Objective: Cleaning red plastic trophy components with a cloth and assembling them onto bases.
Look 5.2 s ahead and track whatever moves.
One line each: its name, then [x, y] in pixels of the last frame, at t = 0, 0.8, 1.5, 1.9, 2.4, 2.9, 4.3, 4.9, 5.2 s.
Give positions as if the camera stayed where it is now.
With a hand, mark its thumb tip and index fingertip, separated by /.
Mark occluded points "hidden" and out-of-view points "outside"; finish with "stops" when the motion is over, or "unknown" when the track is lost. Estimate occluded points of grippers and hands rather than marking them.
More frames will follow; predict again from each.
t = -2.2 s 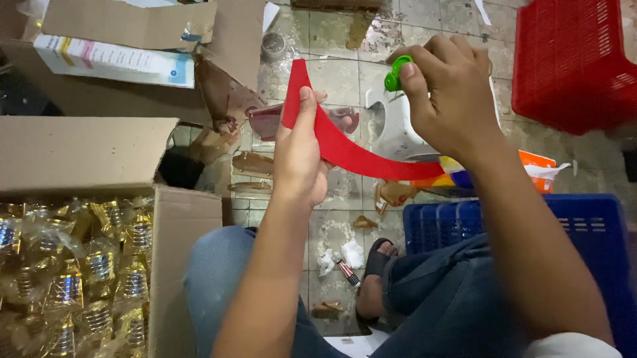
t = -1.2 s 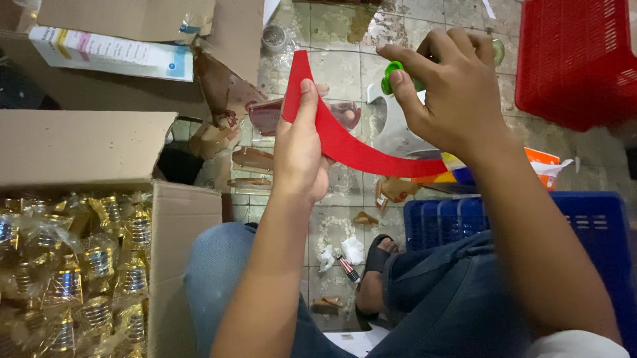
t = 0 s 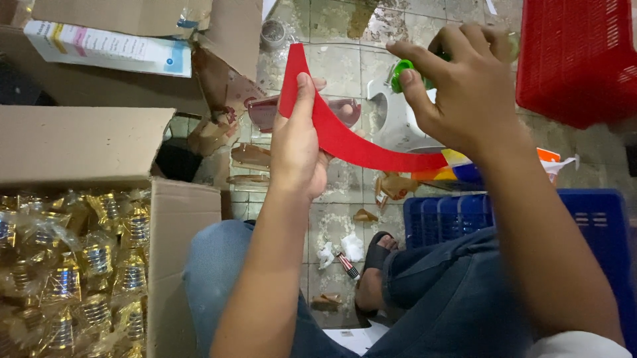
red and clear acrylic trophy plate: [338, 140] [335, 141] [344, 149] [342, 150] [314, 138] hidden [348, 158] [331, 210] [332, 283]
small spray bottle with green top: [443, 64] [478, 93] [415, 48] [411, 44] [474, 138] [396, 204] [396, 216] hidden hidden
crumpled white wiping tissue: [352, 248] [352, 248] [352, 248] [352, 248] [352, 248] [352, 248] [344, 247] outside outside
left hand: [298, 80]/[320, 82] [294, 83]/[314, 85] [310, 86]/[330, 90] [304, 86]/[326, 90] [267, 84]/[284, 82] unknown
right hand: [409, 68]/[393, 45] [442, 94]/[427, 67] [368, 55]/[355, 30] [420, 44]/[398, 31] [492, 122]/[526, 114] [394, 205]/[410, 207] [334, 253]/[342, 249] [418, 231]/[414, 213] [540, 348]/[539, 292]

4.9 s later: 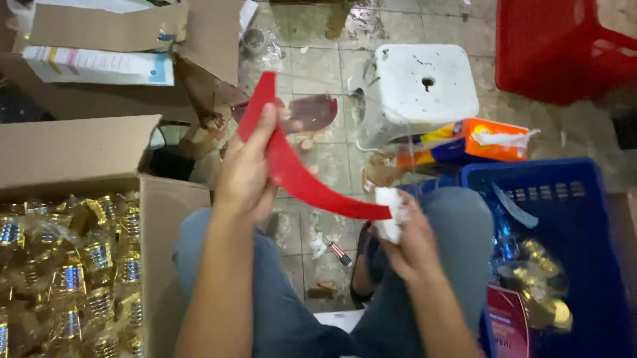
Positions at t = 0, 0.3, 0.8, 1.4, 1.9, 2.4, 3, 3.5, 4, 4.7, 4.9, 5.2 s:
red and clear acrylic trophy plate: [296, 179] [301, 243] [333, 282] [330, 276] [332, 276] [321, 272] [320, 273] [323, 270] [326, 269] [311, 257] [325, 265] [329, 271]
crumpled white wiping tissue: [389, 214] [533, 339] [495, 293] [501, 286] [510, 324] [543, 305] [447, 269] [364, 201] [347, 213] [328, 275] [388, 233] [366, 224]
left hand: [265, 111]/[283, 113] [273, 176]/[289, 169] [313, 216]/[327, 216] [316, 213]/[328, 212] [319, 215]/[330, 212] [314, 212]/[323, 209] [307, 212]/[315, 207] [308, 210]/[320, 207] [310, 210]/[321, 205] [260, 206]/[322, 193] [299, 208]/[323, 192] [297, 208]/[325, 191]
right hand: [396, 207]/[393, 192] [500, 294]/[500, 246] [460, 264]/[472, 244] [462, 258]/[486, 232] [477, 308]/[489, 290] [489, 274]/[505, 245] [432, 266]/[423, 242] [365, 203]/[358, 179] [356, 205]/[341, 189] [350, 272]/[326, 264] [388, 217]/[374, 194] [370, 229]/[351, 210]

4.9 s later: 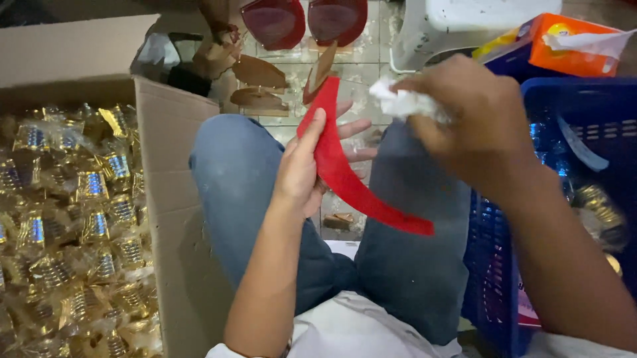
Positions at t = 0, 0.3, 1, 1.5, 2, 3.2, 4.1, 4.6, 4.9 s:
red and clear acrylic trophy plate: [344, 182] [348, 187] [343, 169] [347, 162] [344, 167] [351, 170] [360, 167] [359, 164] [359, 162]
crumpled white wiping tissue: [403, 101] [377, 112] [415, 184] [407, 96] [426, 105] [411, 90] [406, 150] [413, 90] [412, 195]
left hand: [314, 114]/[344, 104] [312, 111]/[347, 104] [369, 173]/[366, 161] [373, 167]/[373, 167] [367, 170]/[368, 172] [377, 178]/[378, 181] [388, 190]/[382, 180] [382, 184]/[383, 180] [380, 183]/[384, 178]
right hand: [416, 122]/[399, 90] [395, 139]/[373, 115] [419, 229]/[402, 189] [410, 145]/[395, 107] [413, 159]/[405, 118] [411, 141]/[401, 99] [402, 191]/[396, 147] [402, 138]/[398, 90] [415, 245]/[395, 193]

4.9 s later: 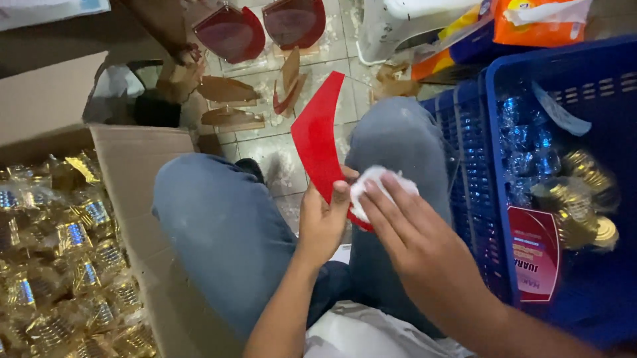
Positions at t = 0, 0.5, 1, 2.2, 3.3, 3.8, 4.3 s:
red and clear acrylic trophy plate: [323, 167] [322, 175] [322, 178] [322, 174] [311, 165] [312, 168] [317, 173]
crumpled white wiping tissue: [380, 192] [392, 126] [394, 202] [421, 203] [361, 131] [354, 126] [391, 120]
left hand: [347, 185]/[354, 177] [346, 185]/[351, 180] [341, 184]/[348, 182] [347, 183]/[349, 179] [339, 179]/[337, 173] [341, 181]/[343, 180] [340, 180]/[346, 179]
right hand: [392, 241]/[362, 194] [397, 181]/[375, 137] [404, 242]/[380, 206] [421, 240]/[408, 202] [362, 176]/[352, 128] [357, 174]/[342, 129] [380, 167]/[380, 120]

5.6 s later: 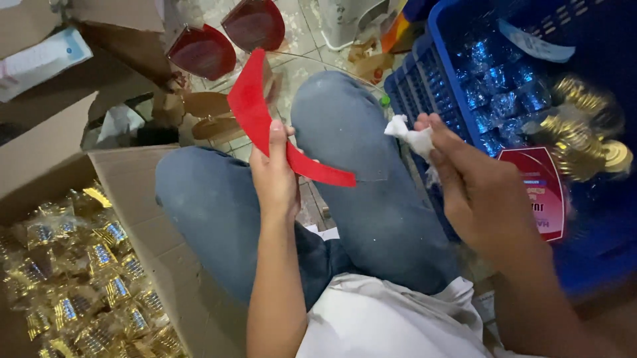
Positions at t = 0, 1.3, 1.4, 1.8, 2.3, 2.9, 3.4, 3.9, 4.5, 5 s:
crumpled white wiping tissue: [413, 137] [345, 151] [345, 134] [324, 139] [286, 48] [320, 69] [292, 114] [306, 67] [297, 123] [292, 108]
right hand: [433, 164]/[425, 126] [356, 191]/[325, 155] [361, 172]/[329, 137] [344, 185]/[308, 145] [298, 90]/[278, 64] [341, 92]/[319, 73] [310, 104]/[298, 110] [316, 83]/[314, 83] [325, 121]/[309, 125] [314, 114]/[295, 117]

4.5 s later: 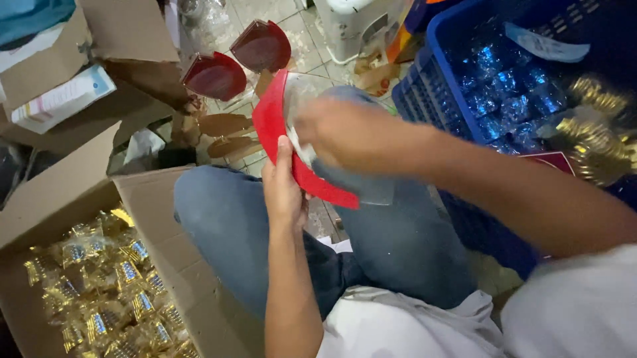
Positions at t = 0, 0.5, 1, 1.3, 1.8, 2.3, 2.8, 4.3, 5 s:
red and clear acrylic trophy plate: [280, 152] [285, 151] [284, 150] [285, 148] [284, 147] [278, 145] [282, 146] [322, 143] [321, 150]
crumpled white wiping tissue: [302, 144] [297, 130] [304, 76] [373, 169] [328, 132] [385, 107] [378, 176] [359, 116] [331, 82]
left hand: [280, 140]/[302, 149] [283, 137]/[305, 148] [286, 142]/[308, 151] [285, 141]/[309, 151] [288, 144]/[307, 151] [286, 145]/[308, 151] [290, 142]/[312, 149] [359, 217]/[344, 193] [362, 212]/[349, 181]
right hand: [329, 141]/[313, 146] [319, 135]/[300, 138] [323, 98]/[312, 95] [391, 179]/[370, 172] [347, 156]/[330, 148] [388, 127]/[379, 126] [383, 186]/[368, 182] [363, 123]/[356, 112] [344, 100]/[329, 90]

